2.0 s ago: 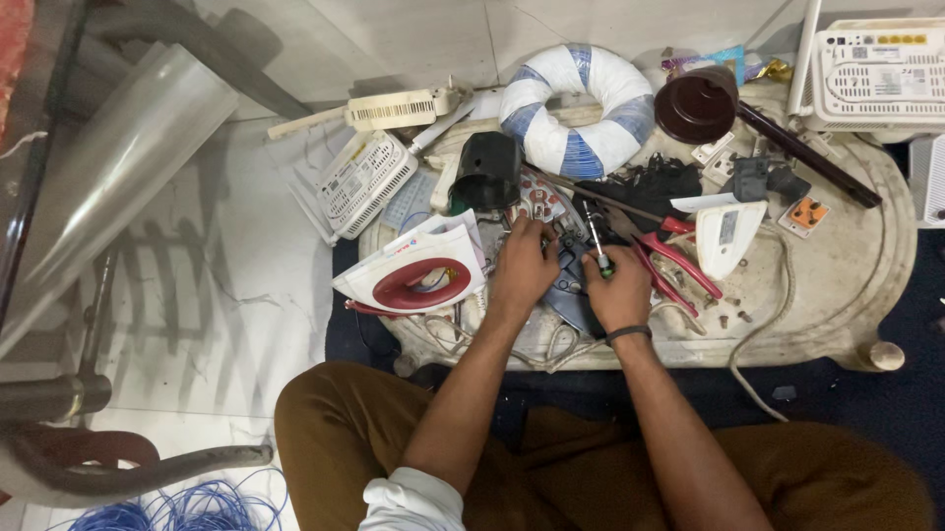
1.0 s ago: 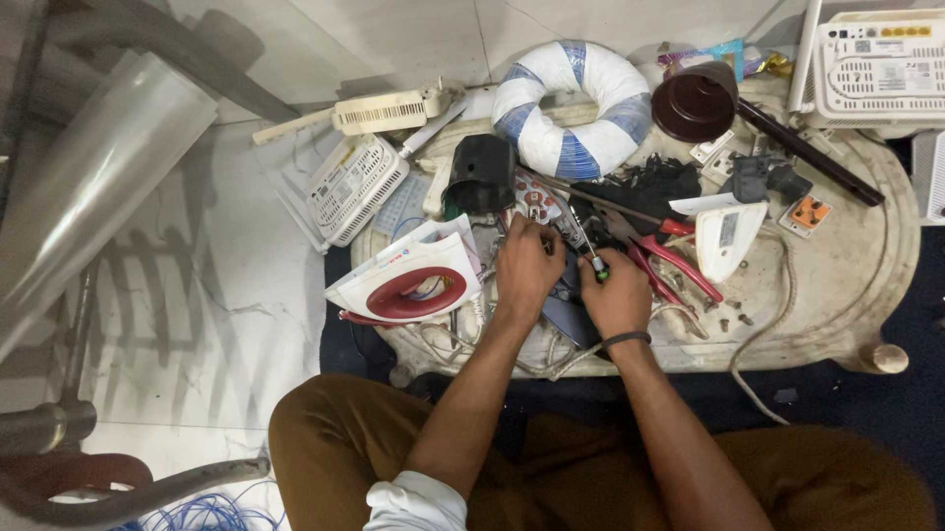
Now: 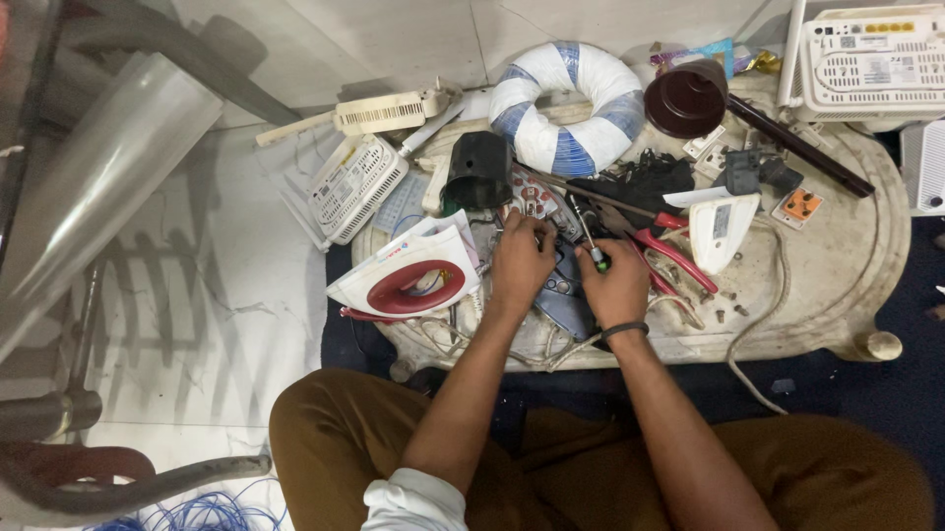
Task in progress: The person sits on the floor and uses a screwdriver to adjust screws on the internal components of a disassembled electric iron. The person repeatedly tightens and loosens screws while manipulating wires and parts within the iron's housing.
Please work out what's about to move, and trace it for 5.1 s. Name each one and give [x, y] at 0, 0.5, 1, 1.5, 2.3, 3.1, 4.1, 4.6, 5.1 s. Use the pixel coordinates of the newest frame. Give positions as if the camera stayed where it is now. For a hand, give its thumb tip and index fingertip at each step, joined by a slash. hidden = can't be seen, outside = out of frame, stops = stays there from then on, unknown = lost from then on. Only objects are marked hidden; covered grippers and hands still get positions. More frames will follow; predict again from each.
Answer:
left hand: [549, 235]/[542, 233] [546, 244]/[537, 226] [522, 261]/[518, 241] [513, 234]/[519, 225] [506, 199]/[492, 192] [528, 222]/[557, 212] [520, 245]/[535, 221] [527, 251]/[533, 242] [548, 259]/[540, 243]
right hand: [578, 250]/[589, 243] [577, 257]/[587, 252] [582, 260]/[587, 255] [586, 253]/[599, 246] [598, 249]/[602, 238] [600, 247]/[610, 247] [584, 267]/[590, 257] stops

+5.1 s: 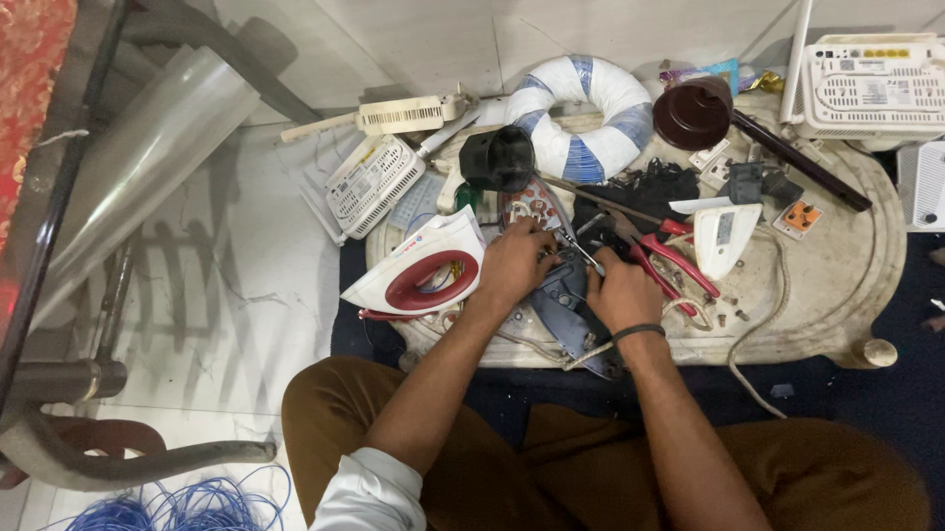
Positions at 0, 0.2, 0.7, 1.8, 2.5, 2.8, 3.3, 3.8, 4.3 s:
left hand: [557, 263]/[551, 248] [557, 263]/[545, 250] [547, 253]/[545, 243] [561, 260]/[561, 256] [561, 265]/[561, 261] [559, 268]/[561, 263] [557, 273]/[560, 265] [549, 279]/[557, 274] [556, 289]/[556, 278]
right hand: [590, 271]/[597, 260] [590, 272]/[597, 260] [588, 273]/[598, 263] [568, 263]/[581, 256] [566, 265]/[579, 259] [565, 266]/[578, 259] [567, 270]/[576, 261] [565, 279]/[578, 267] [570, 283]/[575, 274]

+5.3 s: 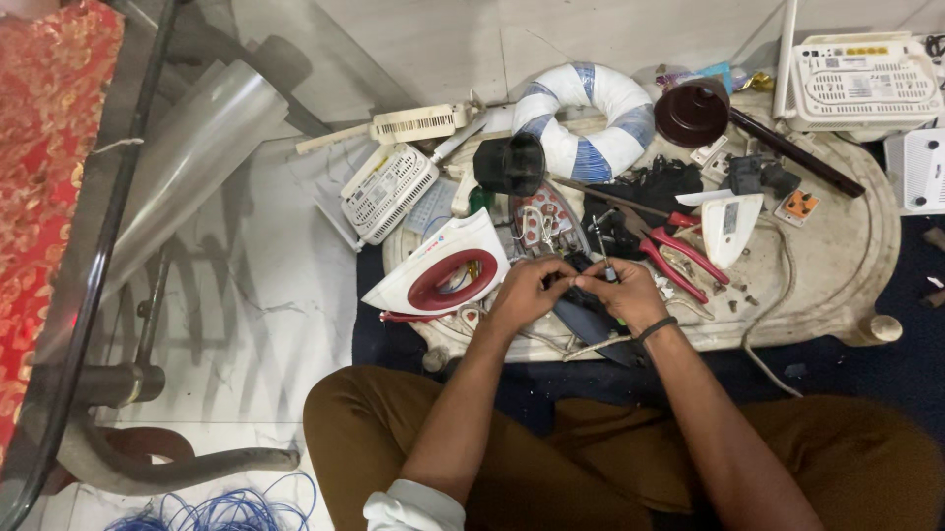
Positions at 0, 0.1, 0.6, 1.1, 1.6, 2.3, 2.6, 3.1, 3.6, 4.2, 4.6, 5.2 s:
small green-handled screwdriver: [607, 265] [607, 266] [611, 266] [609, 263] [613, 258] [582, 270] [582, 271] [582, 273] [582, 273] [590, 279] stops
left hand: [572, 282]/[573, 273] [572, 281]/[571, 274] [573, 276]/[573, 271] [574, 272]/[574, 266] [576, 270]/[575, 266] [549, 248]/[546, 247] [549, 247]/[545, 247] [549, 246]/[544, 248] [552, 250]/[547, 246] [557, 252]/[562, 249] stops
right hand: [580, 280]/[586, 280] [579, 281]/[585, 282] [584, 277]/[590, 277] [582, 271]/[585, 269] [584, 272]/[590, 271] [581, 283]/[583, 274] [580, 284]/[582, 277] [581, 284]/[583, 277] [582, 285]/[581, 284] [590, 289]/[584, 302] stops

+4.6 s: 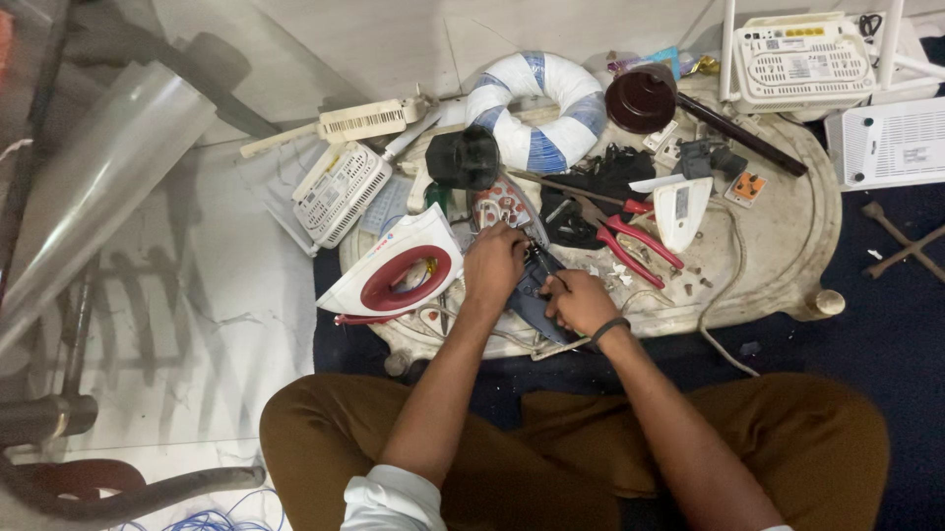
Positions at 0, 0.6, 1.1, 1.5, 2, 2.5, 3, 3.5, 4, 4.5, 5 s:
right hand: [549, 279]/[545, 295] [548, 278]/[545, 296] [547, 279]/[544, 296] [546, 278]/[543, 297] [544, 276]/[543, 297] [544, 276]/[542, 293] [542, 277]/[545, 280] [539, 276]/[552, 277] stops

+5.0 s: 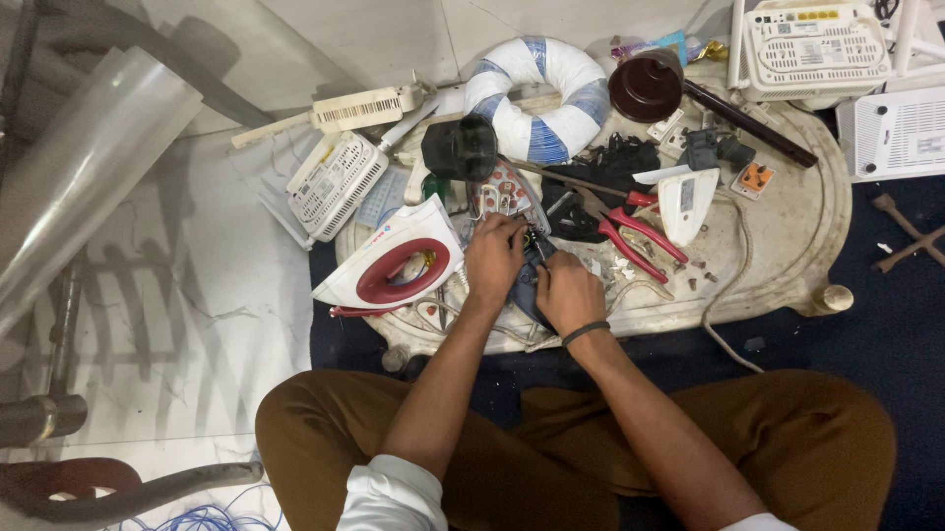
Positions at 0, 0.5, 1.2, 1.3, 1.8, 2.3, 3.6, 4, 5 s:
left hand: [522, 230]/[521, 222] [522, 229]/[522, 223] [527, 230]/[526, 224] [527, 229]/[526, 223] [528, 229]/[525, 225] [529, 230]/[527, 223] [515, 248]/[529, 223] stops

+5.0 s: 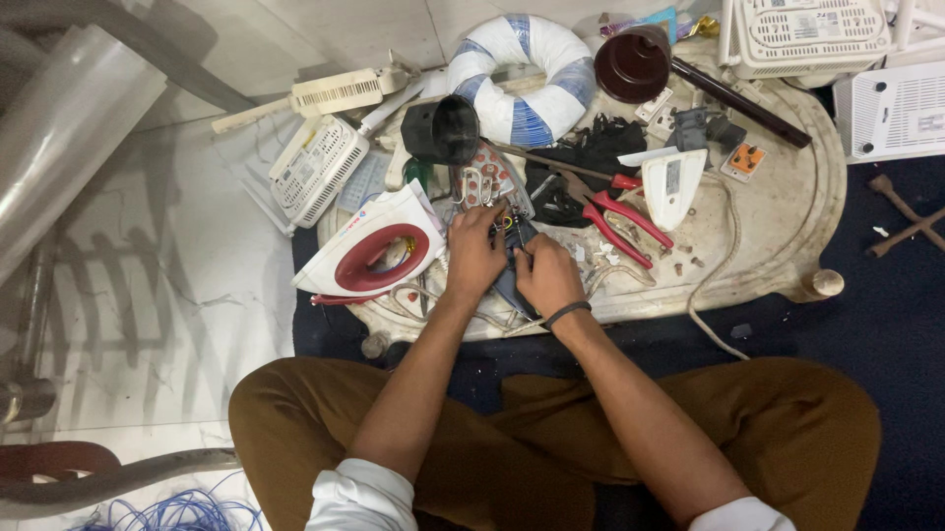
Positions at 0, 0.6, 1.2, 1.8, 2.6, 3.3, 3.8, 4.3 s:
left hand: [499, 234]/[503, 203] [501, 235]/[506, 204] [502, 233]/[506, 203] [499, 236]/[506, 203] [503, 229]/[506, 207] [500, 216]/[497, 204] [486, 226]/[487, 225] [481, 233]/[480, 232]

